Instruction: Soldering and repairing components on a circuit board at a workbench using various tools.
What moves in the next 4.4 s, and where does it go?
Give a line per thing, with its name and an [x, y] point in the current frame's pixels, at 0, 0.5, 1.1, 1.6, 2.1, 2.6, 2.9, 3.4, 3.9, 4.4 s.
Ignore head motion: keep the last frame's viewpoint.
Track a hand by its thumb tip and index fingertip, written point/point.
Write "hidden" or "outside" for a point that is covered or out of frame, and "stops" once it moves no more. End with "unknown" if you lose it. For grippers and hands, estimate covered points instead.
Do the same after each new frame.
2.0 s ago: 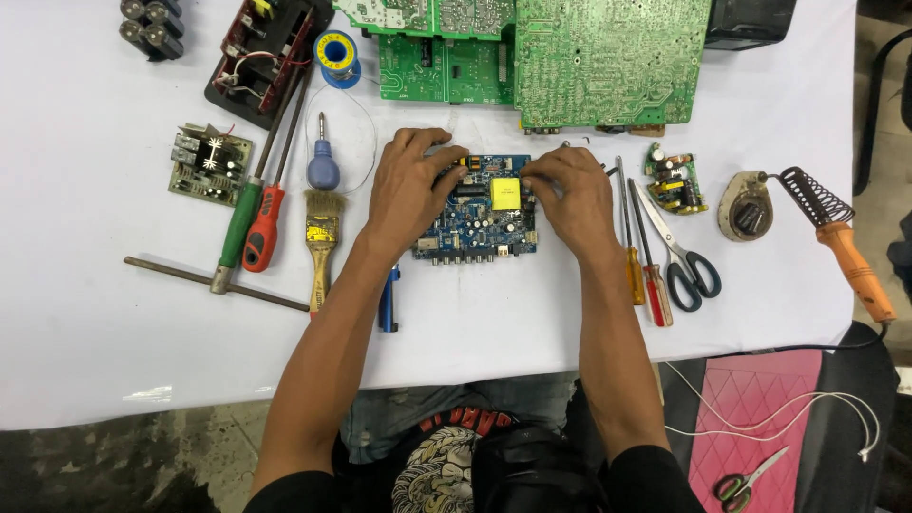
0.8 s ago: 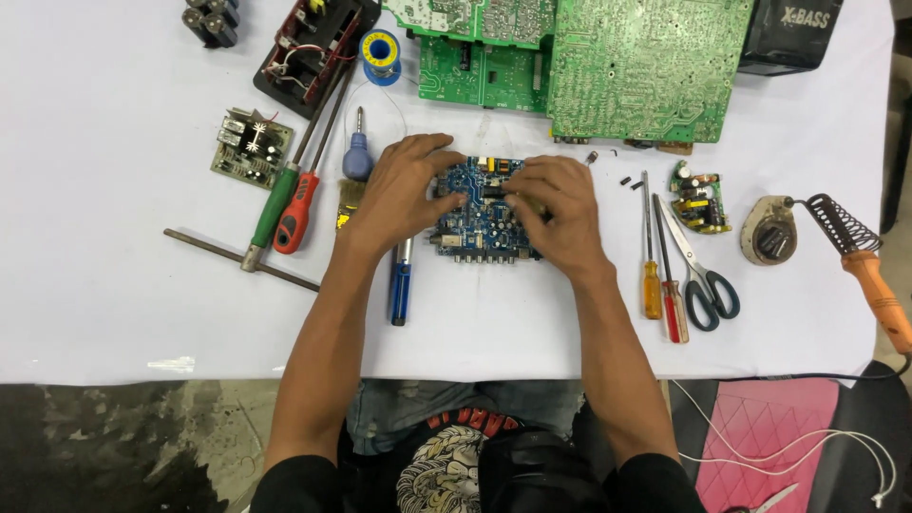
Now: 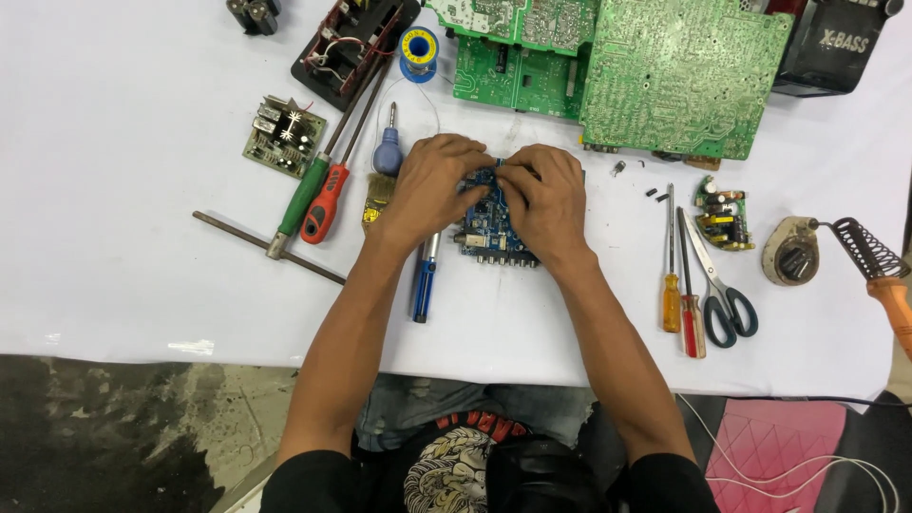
left hand: [483, 190]/[492, 165] [485, 189]/[491, 165] [482, 185]/[488, 164] [489, 179]/[491, 162] [488, 167]/[489, 149] [489, 168]/[497, 150] [488, 171]/[501, 165] [505, 191]/[502, 166] [507, 192]/[501, 166] [513, 187]/[507, 164]
right hand: [503, 178]/[500, 174] [504, 181]/[498, 177] [503, 165]/[498, 157] [509, 163]/[501, 161] [508, 151]/[499, 154] [515, 159]/[508, 151] [530, 189]/[530, 169] [558, 197]/[560, 175] [555, 202]/[558, 175] [550, 199]/[554, 176]

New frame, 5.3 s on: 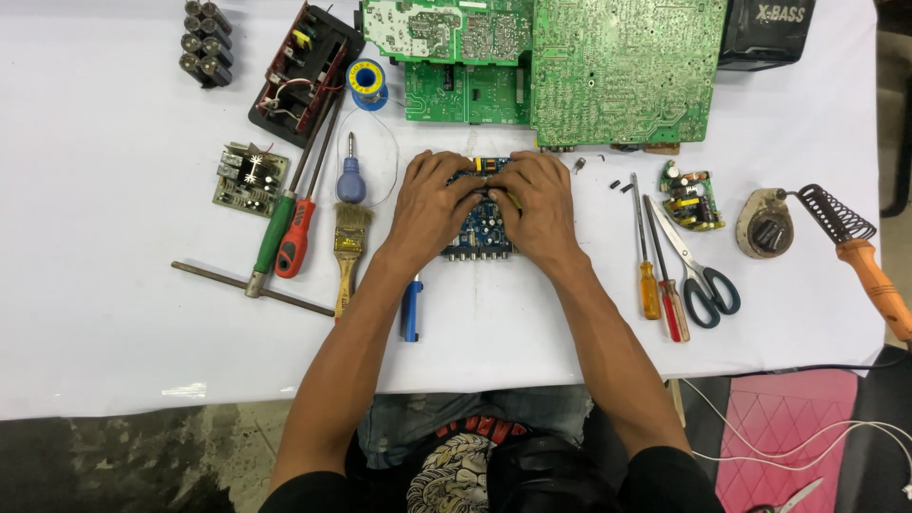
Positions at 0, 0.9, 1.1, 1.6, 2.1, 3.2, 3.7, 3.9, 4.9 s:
left hand: [478, 195]/[482, 185] [475, 198]/[477, 185] [475, 197]/[477, 180] [475, 196]/[481, 170] [475, 197]/[484, 167] [474, 195]/[484, 162] [478, 172]/[482, 155] [476, 171]/[483, 156] [463, 176]/[461, 155]
right hand: [494, 192]/[492, 185] [487, 193]/[490, 183] [485, 194]/[486, 187] [495, 169]/[490, 161] [497, 170]/[497, 167] [498, 168]/[497, 161] [498, 167]/[492, 157] [498, 168]/[492, 158] [484, 167]/[480, 162]

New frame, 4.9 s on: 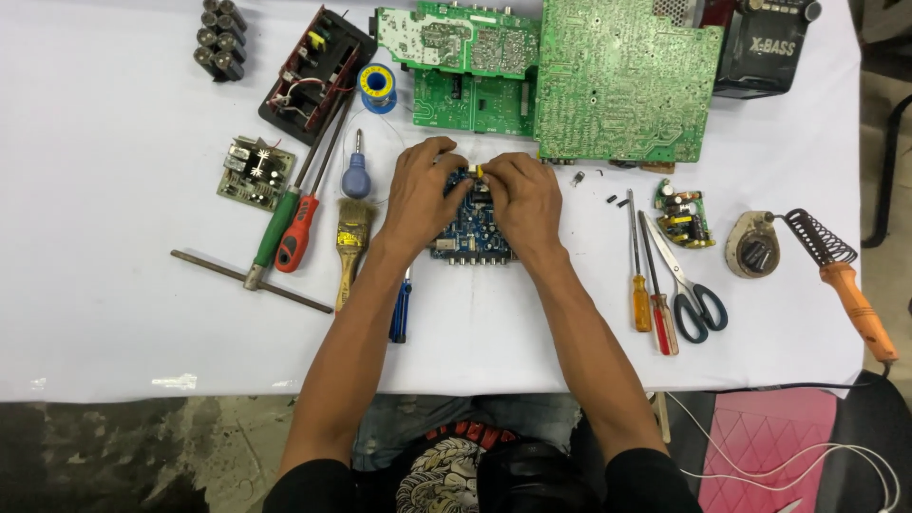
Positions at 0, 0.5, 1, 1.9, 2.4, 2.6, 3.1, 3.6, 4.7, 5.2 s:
left hand: [466, 182]/[465, 162] [450, 191]/[458, 175] [450, 193]/[455, 184] [446, 193]/[446, 183] [454, 189]/[457, 183] [458, 190]/[459, 184] [461, 187]/[460, 183] [458, 219]/[462, 182] [447, 211]/[451, 197] [451, 231]/[452, 195]
right hand: [486, 175]/[483, 170] [471, 190]/[469, 177] [469, 198]/[466, 184] [457, 193]/[456, 182] [479, 197]/[479, 183] [499, 203]/[498, 191] [490, 199]/[489, 190] [472, 223]/[474, 209] [465, 211]/[462, 202] [472, 210]/[464, 201]

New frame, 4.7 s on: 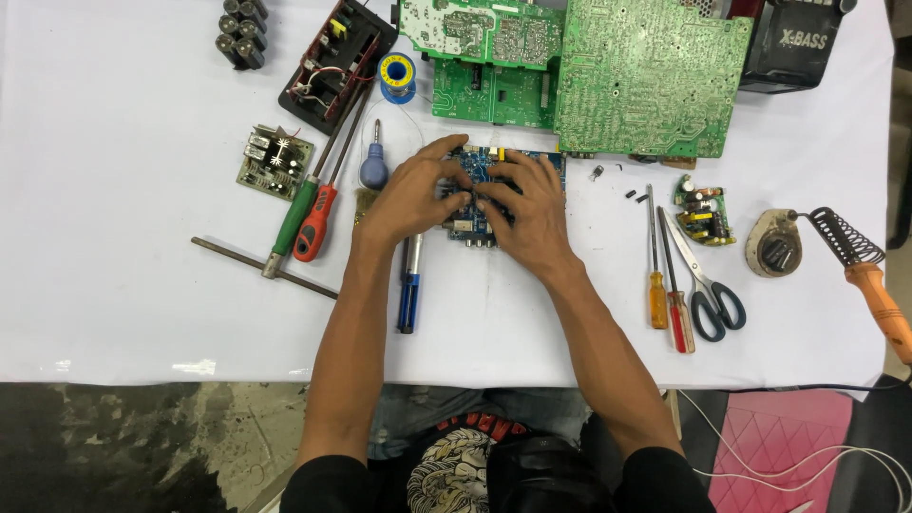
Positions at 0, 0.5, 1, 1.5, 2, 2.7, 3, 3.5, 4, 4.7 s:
left hand: [464, 203]/[468, 188] [467, 223]/[469, 187] [461, 209]/[470, 192] [465, 211]/[471, 189] [492, 212]/[494, 196] [490, 208]/[490, 197] [490, 208]/[490, 197] [499, 212]/[491, 197] [506, 217]/[491, 195] [505, 216]/[492, 194]
right hand: [481, 203]/[479, 194] [488, 202]/[480, 193] [475, 215]/[475, 207] [491, 208]/[486, 199] [506, 210]/[505, 201] [510, 218]/[508, 208] [520, 221]/[515, 204] [518, 219]/[520, 209] [525, 220]/[521, 207] [547, 226]/[544, 211]

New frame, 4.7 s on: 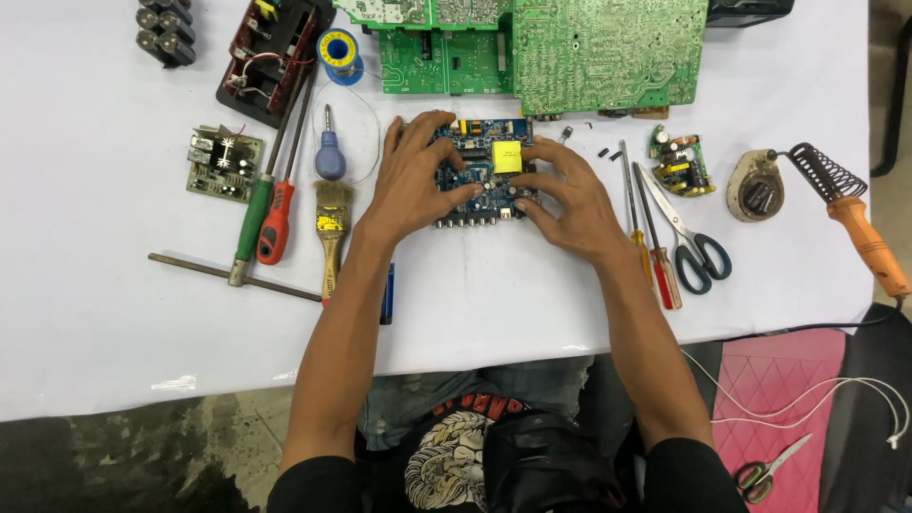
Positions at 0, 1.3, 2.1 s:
right hand: [520, 199]/[515, 183] [499, 190]/[495, 184] [499, 184]/[498, 177]

